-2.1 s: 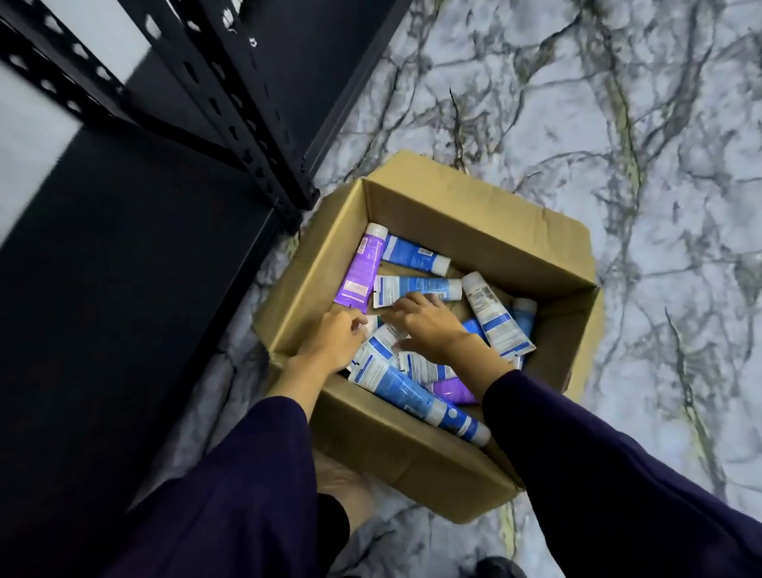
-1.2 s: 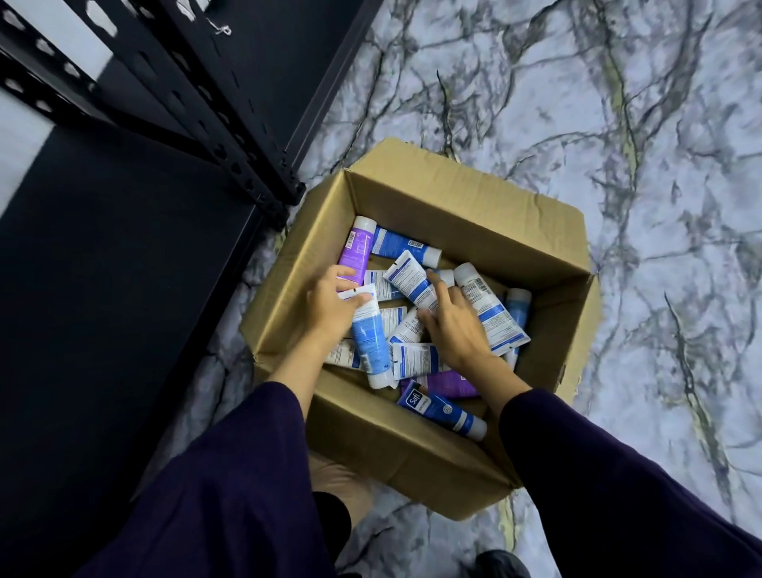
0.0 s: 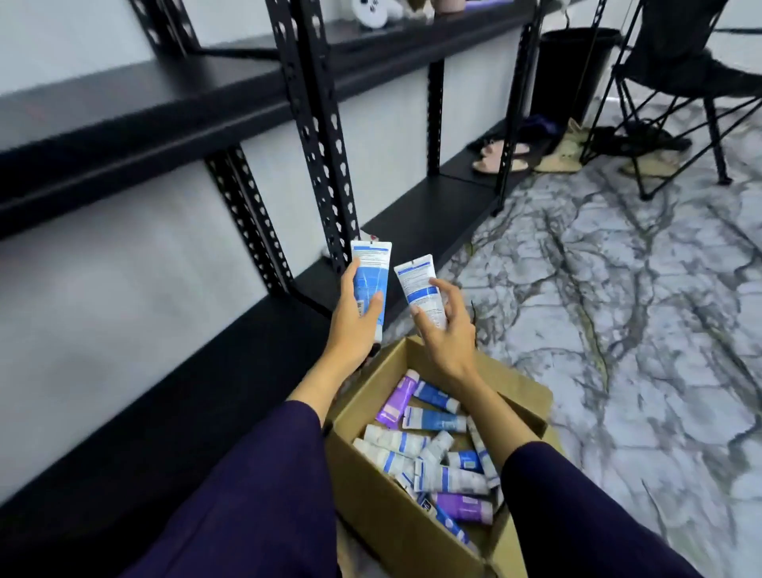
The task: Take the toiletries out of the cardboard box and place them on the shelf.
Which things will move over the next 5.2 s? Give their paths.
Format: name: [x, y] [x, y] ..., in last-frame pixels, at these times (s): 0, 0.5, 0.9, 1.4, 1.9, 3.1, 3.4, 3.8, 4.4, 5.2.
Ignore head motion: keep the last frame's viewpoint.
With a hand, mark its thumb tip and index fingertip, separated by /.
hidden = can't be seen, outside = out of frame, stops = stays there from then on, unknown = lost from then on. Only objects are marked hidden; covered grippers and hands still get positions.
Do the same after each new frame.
light blue and white tube: [370, 286] outside outside outside outside outside stops
white tube with blue stripe: [421, 292] outside outside outside outside outside stops
left hand: [379, 293]/[361, 259] outside outside outside outside outside outside [344, 215]/[336, 227] [411, 384]/[407, 393] [417, 411]/[403, 378]
right hand: [415, 308]/[428, 284] [11, 21]/outside outside outside outside outside [32, 64]/[52, 62] [380, 221]/[391, 226] [442, 387]/[445, 388] [423, 431]/[432, 406]

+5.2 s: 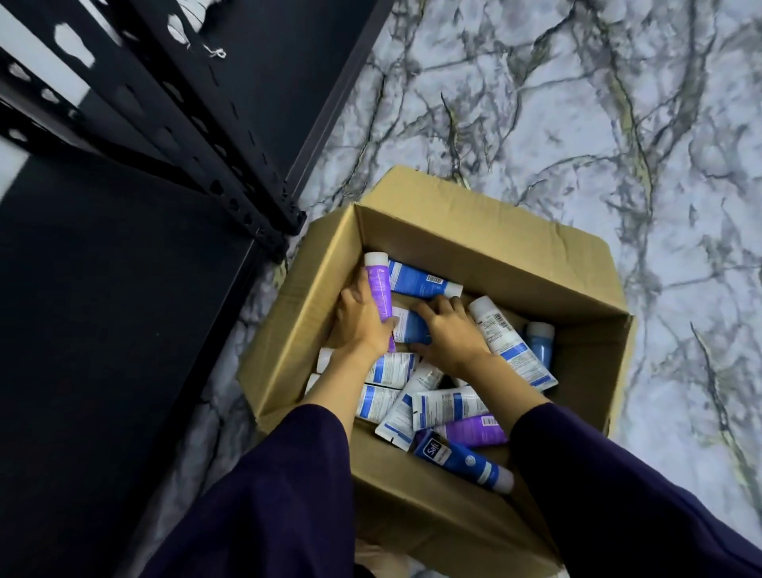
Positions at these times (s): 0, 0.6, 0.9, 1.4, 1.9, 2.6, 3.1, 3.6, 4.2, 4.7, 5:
purple tube: [380, 296] [363, 326] [353, 334] [380, 327] outside hidden hidden hidden hidden hidden hidden
light blue and white tube: [412, 327] [412, 319] [413, 324] [440, 328] hidden hidden hidden hidden hidden hidden hidden
left hand: [393, 315]/[359, 268] [376, 296]/[393, 283] [365, 305]/[373, 298] [383, 360]/[370, 329] unknown
right hand: [408, 342]/[413, 298] [411, 335]/[416, 291] [411, 338]/[415, 301] [427, 353]/[446, 299] unknown

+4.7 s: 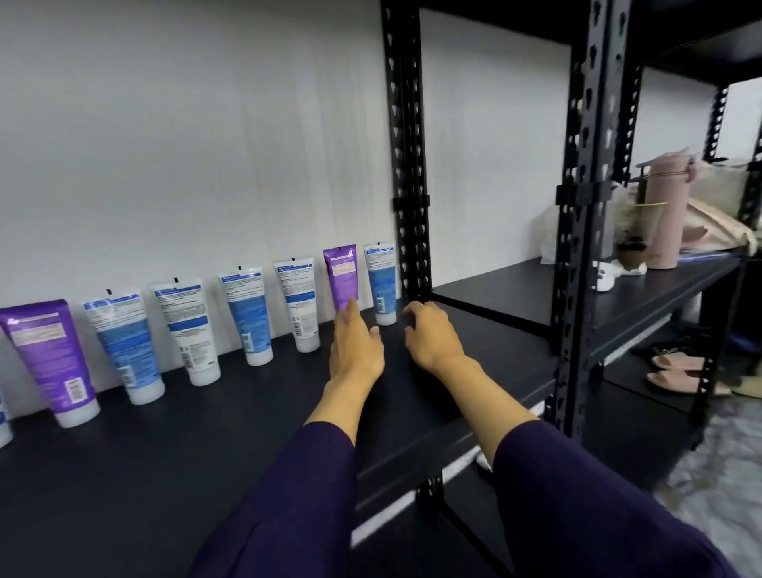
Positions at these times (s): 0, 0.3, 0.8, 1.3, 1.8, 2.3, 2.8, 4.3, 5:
left hand: [375, 326]/[352, 293] [445, 351]/[445, 354] outside outside outside outside outside outside outside
right hand: [411, 327]/[406, 311] [519, 376]/[510, 365] outside outside outside outside outside outside outside

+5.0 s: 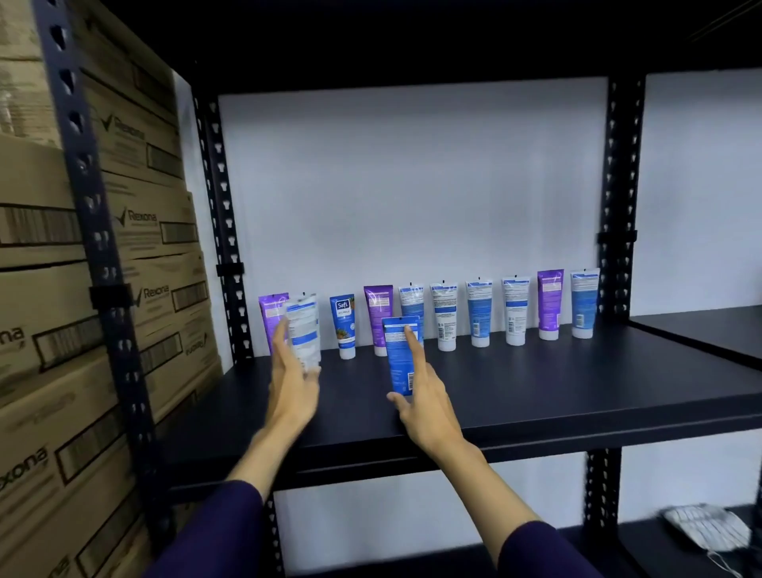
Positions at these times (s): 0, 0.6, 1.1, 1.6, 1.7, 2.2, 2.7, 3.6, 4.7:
dark blue tube: [402, 356] [393, 353] [392, 354] [346, 339] [328, 337] [314, 334] stops
white tube with blue stripe: [302, 336] [276, 334] stops
left hand: [312, 370]/[282, 314] [287, 365]/[272, 319] [288, 363]/[273, 318] [287, 356]/[269, 316] [286, 354]/[267, 315] [284, 357]/[267, 316] [302, 340]/[292, 324] outside outside
right hand: [391, 390]/[410, 323] [385, 389]/[398, 321] [383, 389]/[396, 321] [337, 370]/[346, 303] [323, 369]/[327, 303] [315, 367]/[312, 312] [344, 370]/[343, 365] outside outside

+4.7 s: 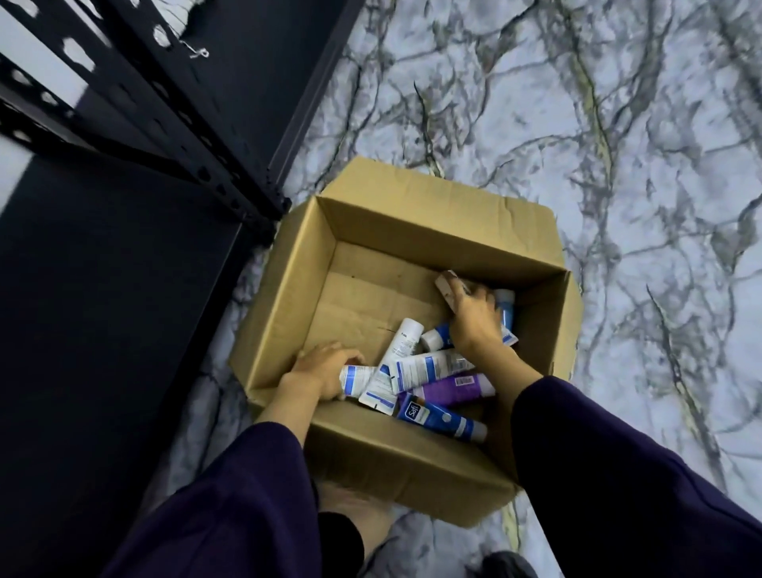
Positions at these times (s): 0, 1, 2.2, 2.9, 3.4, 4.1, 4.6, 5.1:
white tube with blue stripe: [352, 380] [350, 305] hidden hidden hidden hidden hidden hidden
white tube with blue stripe: [467, 303] [425, 294] hidden hidden hidden hidden hidden hidden
left hand: [344, 392]/[363, 358] [353, 307]/[348, 276] unknown
right hand: [462, 322]/[453, 269] [402, 283]/[452, 282] unknown

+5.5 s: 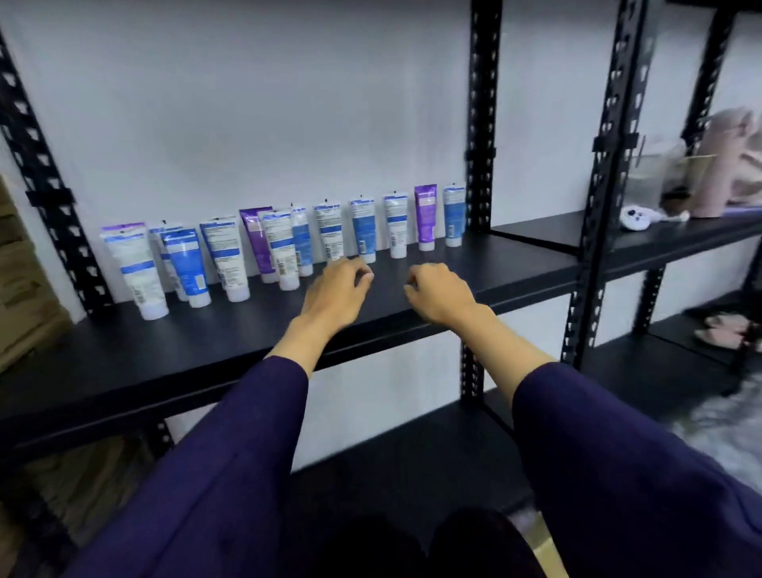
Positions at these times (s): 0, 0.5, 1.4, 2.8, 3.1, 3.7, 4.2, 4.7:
white tube with blue stripe: outside outside outside outside outside outside outside [607, 366]
dark blue tube: outside outside outside outside outside outside outside [648, 355]
left hand: [370, 272]/[372, 276] [638, 421]/[626, 432] outside outside outside outside outside/[638, 548] [563, 342]/[574, 308]
right hand: [411, 283]/[413, 282] [689, 425]/[693, 434] outside outside outside outside outside [611, 361]/[622, 337]

